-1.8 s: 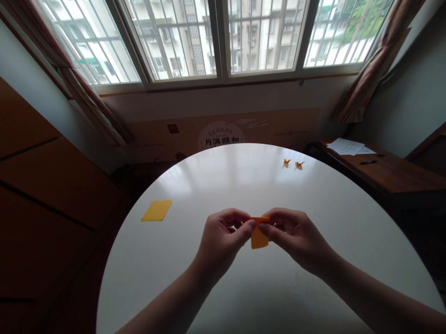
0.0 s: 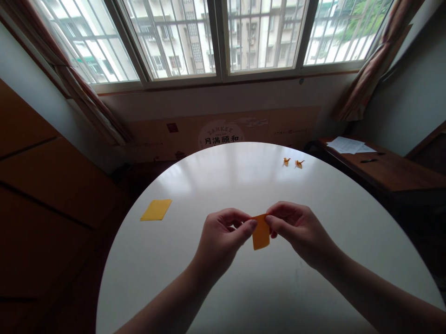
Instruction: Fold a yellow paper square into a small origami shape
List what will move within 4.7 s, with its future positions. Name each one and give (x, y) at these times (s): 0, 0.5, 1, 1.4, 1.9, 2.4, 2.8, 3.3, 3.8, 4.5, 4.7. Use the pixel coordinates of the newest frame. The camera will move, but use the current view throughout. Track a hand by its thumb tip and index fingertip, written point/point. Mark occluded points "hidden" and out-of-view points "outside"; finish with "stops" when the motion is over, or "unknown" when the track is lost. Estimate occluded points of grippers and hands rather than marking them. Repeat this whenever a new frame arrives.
folded yellow paper: (261, 231) (265, 238) (264, 235) (262, 231) (265, 242) (259, 236) (254, 230) (246, 217) (262, 226) (264, 235) (263, 233)
left hand: (259, 222)/(255, 226) (262, 224)/(258, 230) (261, 223)/(257, 228) (259, 220)/(255, 226) (260, 227)/(261, 234) (257, 221)/(256, 227) (248, 214)/(248, 221) (237, 201)/(234, 207) (262, 222)/(260, 229) (258, 223)/(257, 230) (256, 228)/(260, 233)
right hand: (262, 220)/(262, 223) (269, 223)/(272, 227) (266, 216)/(268, 226) (264, 218)/(267, 224) (261, 233)/(264, 238) (266, 238)/(269, 239) (264, 237)/(266, 239) (269, 225)/(271, 230) (262, 231)/(261, 231) (261, 235)/(263, 232) (263, 234)/(264, 231)

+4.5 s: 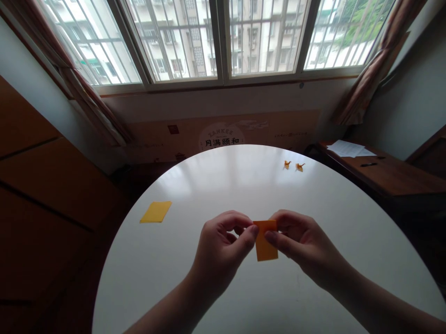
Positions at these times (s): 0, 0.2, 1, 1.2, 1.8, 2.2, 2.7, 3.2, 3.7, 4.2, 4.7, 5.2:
folded yellow paper: (266, 239) (265, 237) (277, 230) (273, 230) (264, 222) (260, 235) (263, 235) (258, 230) (249, 219) (254, 224) stops
left hand: (260, 227)/(258, 234) (258, 233)/(261, 238) (266, 232)/(266, 241) (270, 236)/(265, 242) (260, 224)/(258, 235) (255, 219)/(253, 227) (257, 222)/(254, 225) (251, 215)/(248, 221) (244, 209)/(240, 213) (252, 215)/(246, 216) stops
right hand: (263, 239)/(264, 237) (265, 239)/(266, 236) (278, 246)/(273, 256) (275, 247)/(270, 257) (267, 221)/(265, 225) (262, 226)/(263, 239) (260, 222)/(262, 225) (258, 216)/(259, 223) (255, 219)/(255, 219) (261, 222)/(258, 222) stops

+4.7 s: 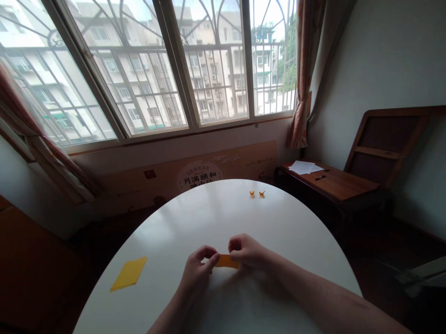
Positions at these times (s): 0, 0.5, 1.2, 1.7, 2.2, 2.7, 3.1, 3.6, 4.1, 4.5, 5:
folded yellow paper: (226, 261) (227, 261) (230, 268) (227, 268) (223, 257) (229, 251) (223, 275) (223, 279) (224, 268) (227, 252) (225, 254)
left hand: (221, 253)/(219, 258) (221, 253)/(218, 259) (224, 258)/(221, 264) (223, 256)/(220, 262) (216, 251)/(216, 254) (223, 259)/(220, 262) (222, 265)/(221, 270) (220, 272)/(220, 275) (217, 269)/(217, 272) (214, 271)/(215, 273) (219, 256)/(222, 267)
right hand: (233, 258)/(230, 258) (233, 258)/(229, 257) (227, 264)/(226, 263) (234, 267)/(232, 268) (245, 253)/(241, 255) (231, 242)/(232, 245) (225, 267)/(227, 269) (223, 273)/(224, 274) (223, 260)/(224, 263) (230, 240)/(232, 244) (228, 241)/(233, 248)

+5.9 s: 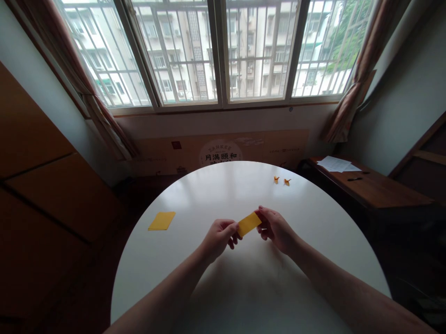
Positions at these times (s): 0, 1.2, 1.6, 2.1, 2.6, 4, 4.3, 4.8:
folded yellow paper: (249, 224) (242, 223) (243, 222) (239, 232) (242, 242) (246, 243) stops
left hand: (242, 225)/(241, 238) (234, 222)/(235, 233) (234, 220)/(233, 217) (235, 222)/(238, 218) (239, 230)/(245, 226) (236, 259)/(252, 259) (237, 259)/(250, 260) (236, 259)/(243, 261)
right hand: (258, 207)/(255, 215) (247, 218)/(252, 219) (248, 218)/(253, 219) (257, 221)/(252, 219) (250, 244)/(249, 243) (253, 255)/(255, 258) (253, 255)/(250, 257) (251, 248)/(250, 253)

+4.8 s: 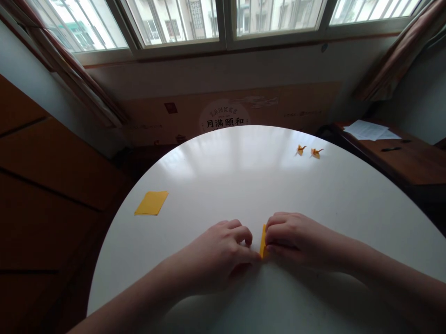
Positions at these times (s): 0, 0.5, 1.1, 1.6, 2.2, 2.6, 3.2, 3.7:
right hand: (271, 249)/(269, 256) (270, 245)/(272, 251) (270, 243)/(272, 249) (270, 241)/(272, 250) (268, 241)/(272, 249) stops

